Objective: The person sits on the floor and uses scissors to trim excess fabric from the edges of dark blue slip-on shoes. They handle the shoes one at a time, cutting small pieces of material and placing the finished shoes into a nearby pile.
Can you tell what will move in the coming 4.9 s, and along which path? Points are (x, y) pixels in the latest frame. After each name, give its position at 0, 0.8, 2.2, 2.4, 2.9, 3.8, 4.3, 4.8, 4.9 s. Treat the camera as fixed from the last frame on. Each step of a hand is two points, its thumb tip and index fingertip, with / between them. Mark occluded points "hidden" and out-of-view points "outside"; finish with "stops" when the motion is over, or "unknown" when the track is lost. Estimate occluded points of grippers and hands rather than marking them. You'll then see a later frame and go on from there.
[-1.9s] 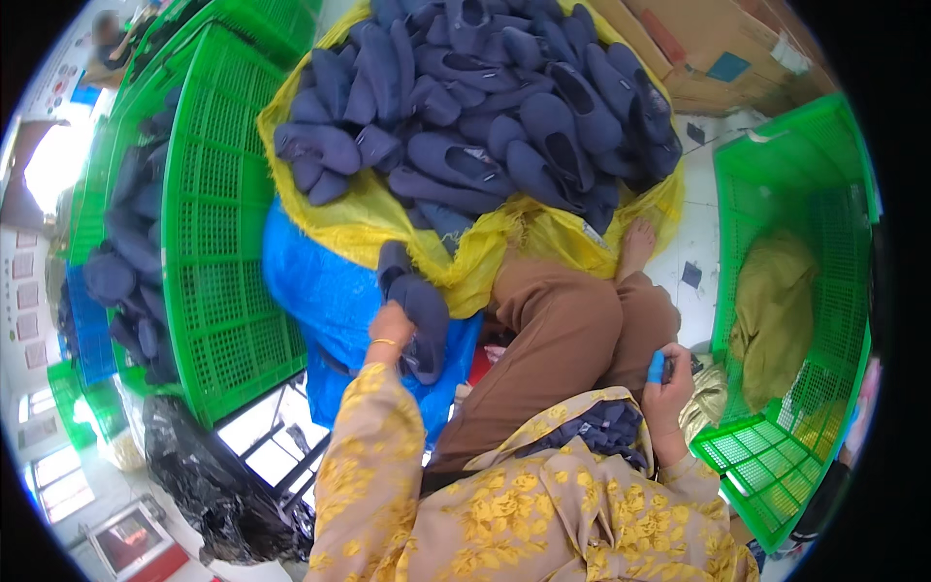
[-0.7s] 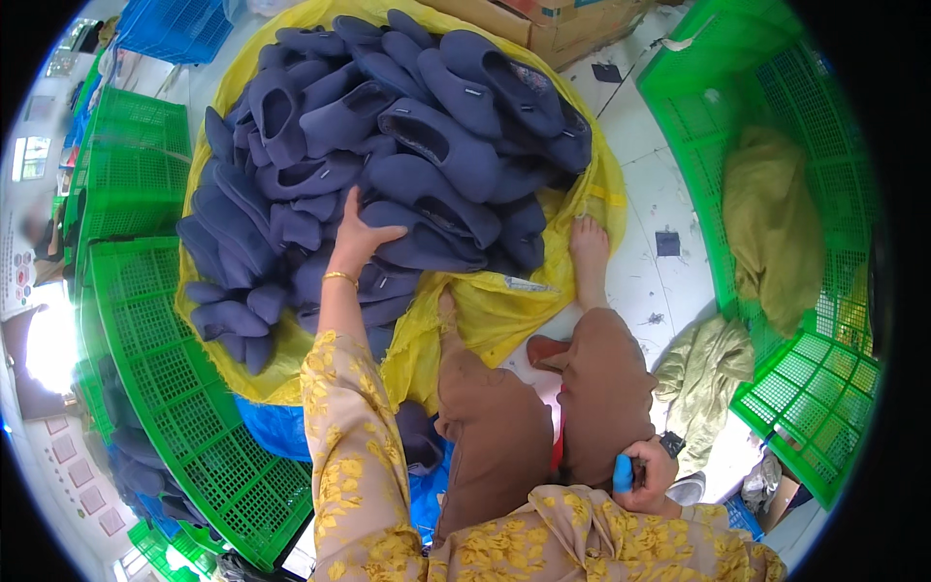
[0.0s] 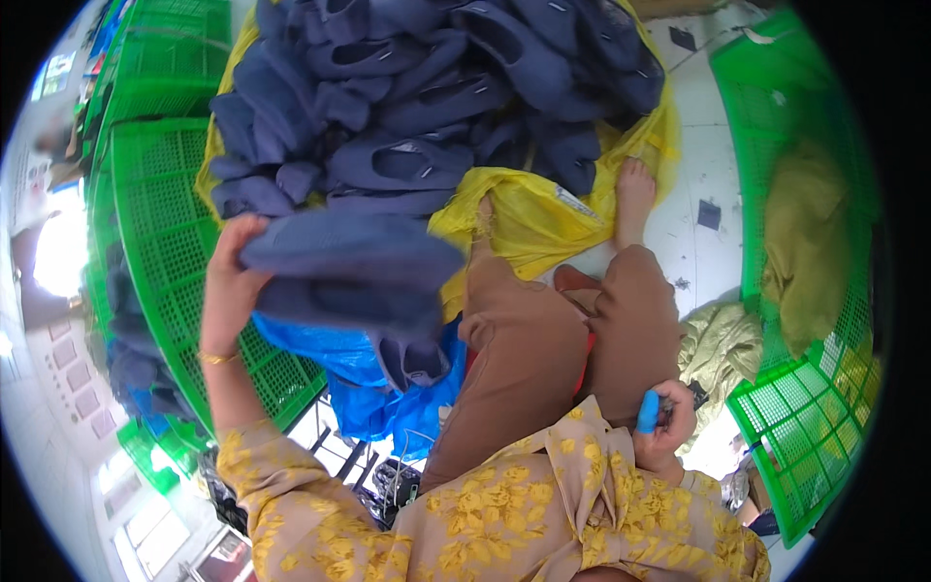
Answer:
bunch of dark blue shoes: (354, 271) (317, 304) (317, 304) (317, 304) (317, 304) (317, 304) hidden hidden hidden
bunch of dark blue shoes: (519, 55) (519, 55) (519, 55) (534, 47) (473, 100) (379, 352) stops
bunch of dark blue shoes: (608, 47) (608, 47) (608, 47) (608, 47) (608, 47) (608, 47) (605, 63) (596, 66) (590, 76)
small black thread snips: (665, 412) (658, 413) (658, 419) (658, 430) (667, 431) (669, 420) (663, 442) (656, 455) (653, 458)
left hand: (278, 263)/(268, 229) (393, 203)/(398, 171) (475, 86)/(458, 87) (554, 4)/(495, 24) (461, 139)/(450, 131) (359, 220)/(339, 197) (606, 82)/(602, 77) (607, 80)/(611, 74) (598, 85)/(604, 81)
right hand: (650, 392)/(655, 391) (645, 389)/(650, 389) (644, 399)/(652, 393) (635, 411)/(648, 404) (643, 425)/(654, 415) (658, 398)/(664, 395) (634, 453)/(645, 428) (636, 454)/(641, 436) (630, 455)/(635, 438)

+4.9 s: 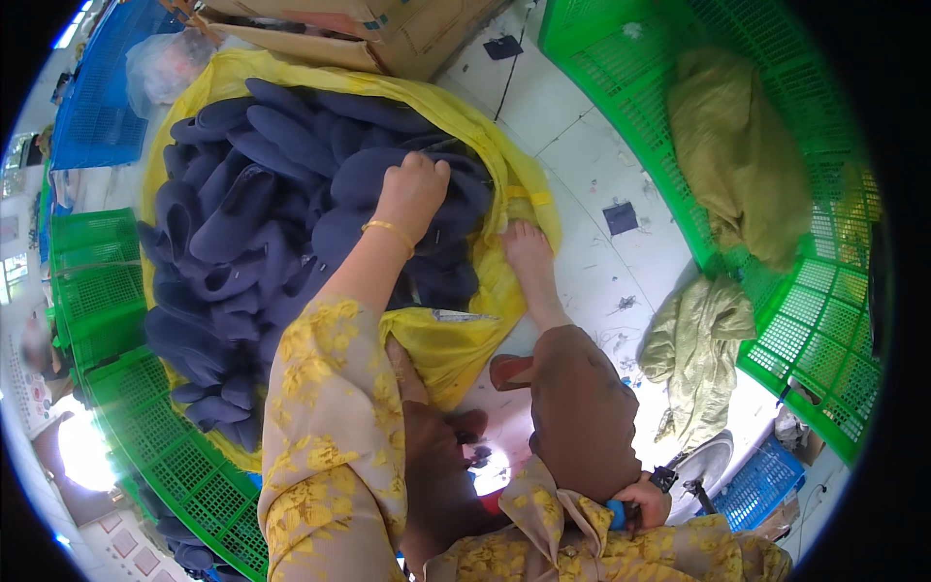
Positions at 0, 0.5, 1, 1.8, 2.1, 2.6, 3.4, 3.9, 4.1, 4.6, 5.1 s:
bunch of dark blue shoes: (396, 196) (413, 200) (419, 213) (237, 427) (289, 535) (320, 493) (311, 503) (291, 489) stops
bunch of dark blue shoes: hidden hidden hidden (405, 201) (405, 201) (405, 201) (405, 201) (405, 201) (408, 182) (404, 168) (419, 162)
small black thread snips: (633, 515) (634, 519) (642, 522) (644, 491) (633, 487) (594, 488) (579, 496) (584, 513) (609, 516) (641, 528) (650, 531)
left hand: (423, 183)/(427, 175) (426, 185)/(421, 175) (423, 209)/(423, 186) (248, 442)/(226, 430) (299, 538)/(284, 528) (358, 483)/(328, 481) (352, 487)/(317, 483) (304, 367)/(295, 360) (406, 220)/(392, 204) (411, 187)/(376, 182) (419, 165)/(374, 172)
right hand: (607, 522)/(606, 505) (609, 535)/(607, 510) (613, 526)/(612, 511) (617, 499)/(624, 487) (613, 474)/(615, 470) (570, 476)/(574, 475) (556, 482)/(560, 485) (563, 498)/(568, 497) (581, 512)/(586, 503) (609, 526)/(615, 523) (615, 521)/(620, 520)

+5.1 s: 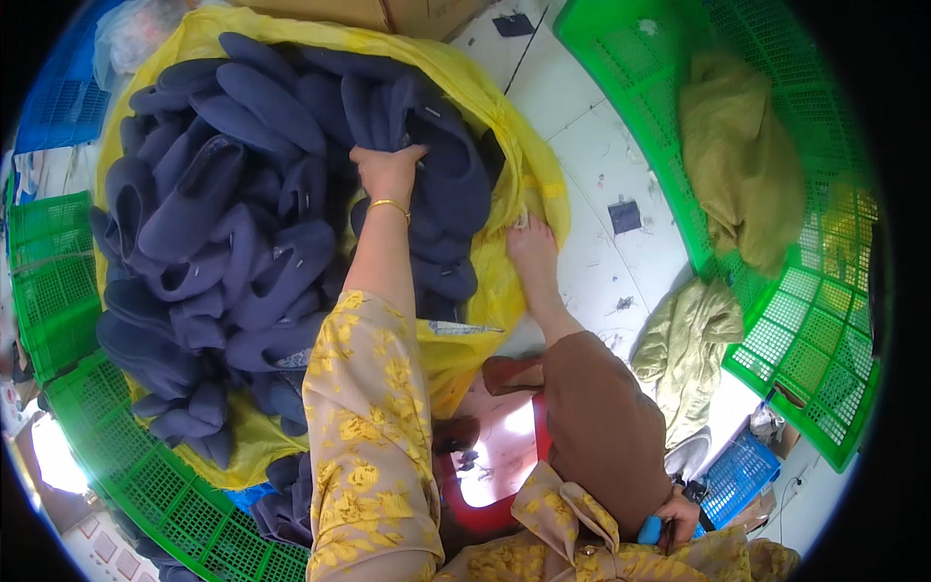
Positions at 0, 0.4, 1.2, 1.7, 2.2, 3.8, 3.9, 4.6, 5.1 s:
bunch of dark blue shoes: (417, 145) (389, 171) (332, 518) (328, 532) outside stops
dark blue slip-on shoe: hidden hidden hidden (348, 525) outside (511, 576) stops
small black thread snips: (666, 534) (659, 532) (610, 504) (616, 491) (800, 444) (594, 574) (594, 578) (629, 554) outside
left hand: (419, 149)/(365, 155) (373, 191)/(349, 165) (318, 523)/(288, 506) (331, 533)/(321, 533) outside outside (529, 574)/(519, 570) outside outside
right hand: (631, 526)/(637, 525) (629, 523)/(636, 523) (591, 499)/(594, 496) (598, 491)/(600, 490) (791, 440)/(793, 429) (585, 579)/(585, 573) outside/(584, 579) (610, 562)/(612, 555) outside

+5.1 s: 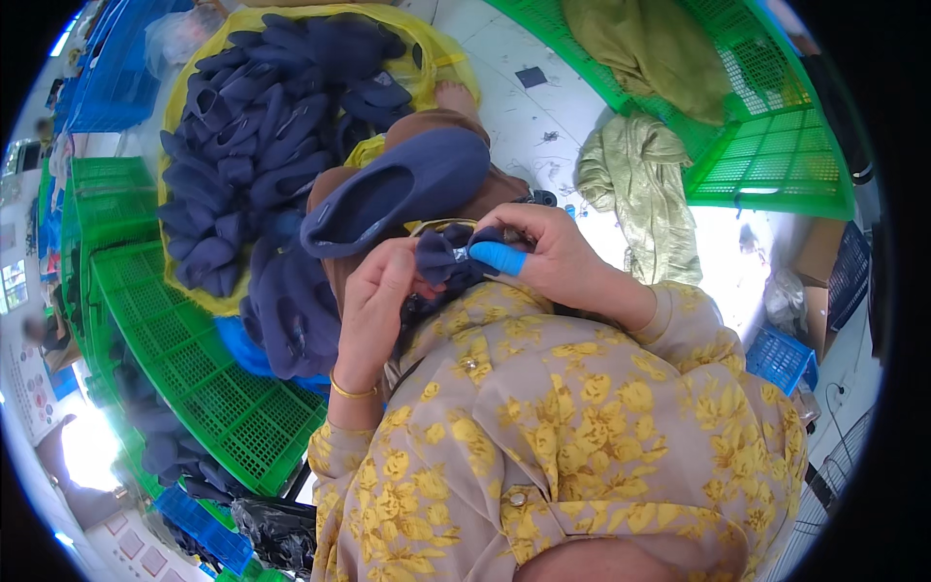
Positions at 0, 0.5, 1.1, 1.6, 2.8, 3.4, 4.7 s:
small dark blue fabric bow: (457, 255) (446, 303) (447, 335) (446, 345) (452, 347) (453, 343) (468, 329)
small black thread snips: (515, 239) (524, 266) (522, 328) (515, 347) (511, 347) (514, 330) (502, 311)
left hand: (409, 250)/(435, 248) (442, 309)/(441, 286) (439, 334)/(441, 325) (437, 345)/(437, 337) (443, 344)/(446, 337) (445, 342)/(446, 328) (448, 328)/(450, 313)
right hand: (482, 254)/(478, 245) (502, 273)/(493, 262) (522, 320)/(474, 314) (513, 333)/(480, 336) (511, 328)/(482, 338) (511, 331)/(465, 328) (501, 319)/(467, 318)

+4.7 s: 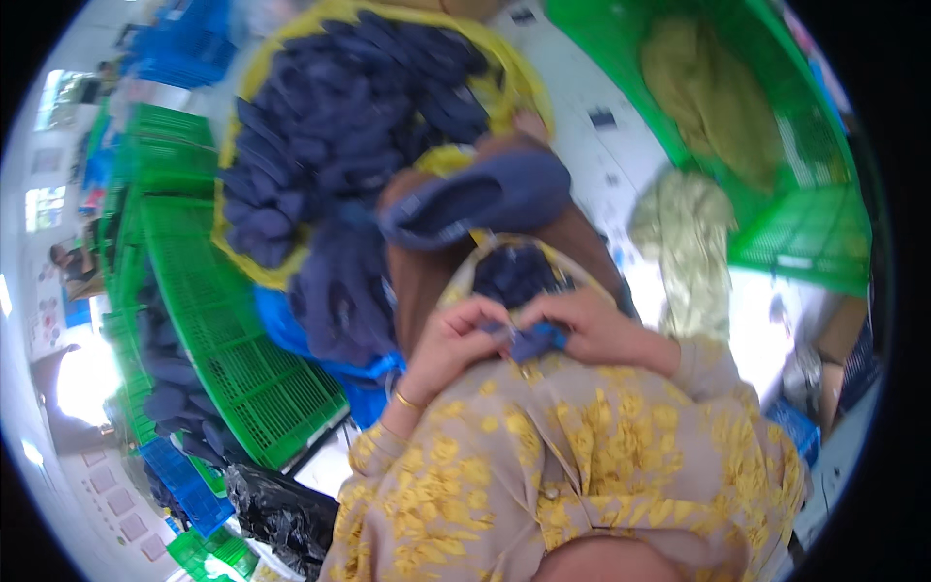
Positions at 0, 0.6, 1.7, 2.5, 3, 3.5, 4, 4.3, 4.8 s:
dark blue slip-on shoe: (476, 198) (476, 198) (476, 198) (476, 198) (476, 198) (476, 198) (483, 198) (471, 235) (475, 233)
small dark blue fabric bow: (521, 339) (513, 302) (518, 315) (502, 306) (540, 267) (538, 272) (548, 212) (532, 218) (516, 214)
small black thread snips: (554, 329) hidden hidden (630, 222) (578, 277) (569, 271) (589, 212) (572, 209) (560, 209)
left hand: (503, 334)/(507, 321) (501, 304)/(504, 301) (507, 306)/(510, 296) (497, 310)/(506, 301) (529, 265)/(535, 258) (536, 278)/(538, 269) (491, 228)/(494, 210) (492, 268)/(495, 254) (488, 231)/(497, 225)
right hand: (551, 336)/(522, 328) (533, 295)/(524, 282) (527, 309)/(517, 298) (598, 225)/(585, 224) (585, 287)/(571, 253) (553, 280)/(553, 264) (557, 220)/(552, 217) (538, 225)/(534, 219) (528, 216)/(526, 220)

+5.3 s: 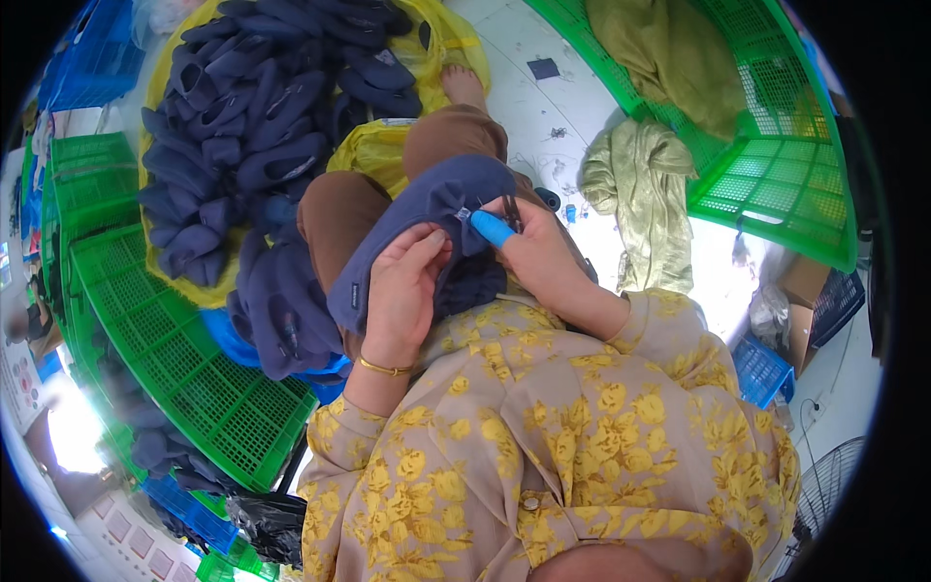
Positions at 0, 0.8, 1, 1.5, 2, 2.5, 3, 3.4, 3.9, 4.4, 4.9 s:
small dark blue fabric bow: (463, 214) (455, 228) (447, 234) (445, 234) (444, 233) (443, 232) (444, 237) (449, 249) (451, 240) stops
small black thread snips: (512, 212) (497, 241) (515, 239) (501, 254) (495, 252) (481, 246) (481, 250) (551, 189) (667, 89) (499, 254) (483, 264)
left hand: (435, 235)/(441, 226) (445, 224)/(437, 244) (442, 230)/(433, 248) (435, 231)/(434, 243) (433, 236)/(433, 239) (434, 236)/(441, 232) (435, 240)/(441, 230) (444, 242)/(449, 241) (453, 233)/(460, 247) (440, 242)/(448, 243) (443, 241)/(449, 238)
right hand: (478, 222)/(479, 229) (472, 242)/(481, 240) (494, 238)/(493, 234) (490, 261)/(474, 243) (486, 260)/(470, 242) (475, 248)/(466, 233) (475, 250)/(474, 231) (470, 231)/(460, 214) (630, 90)/(619, 87) (511, 253)/(478, 230) (503, 252)/(477, 233)

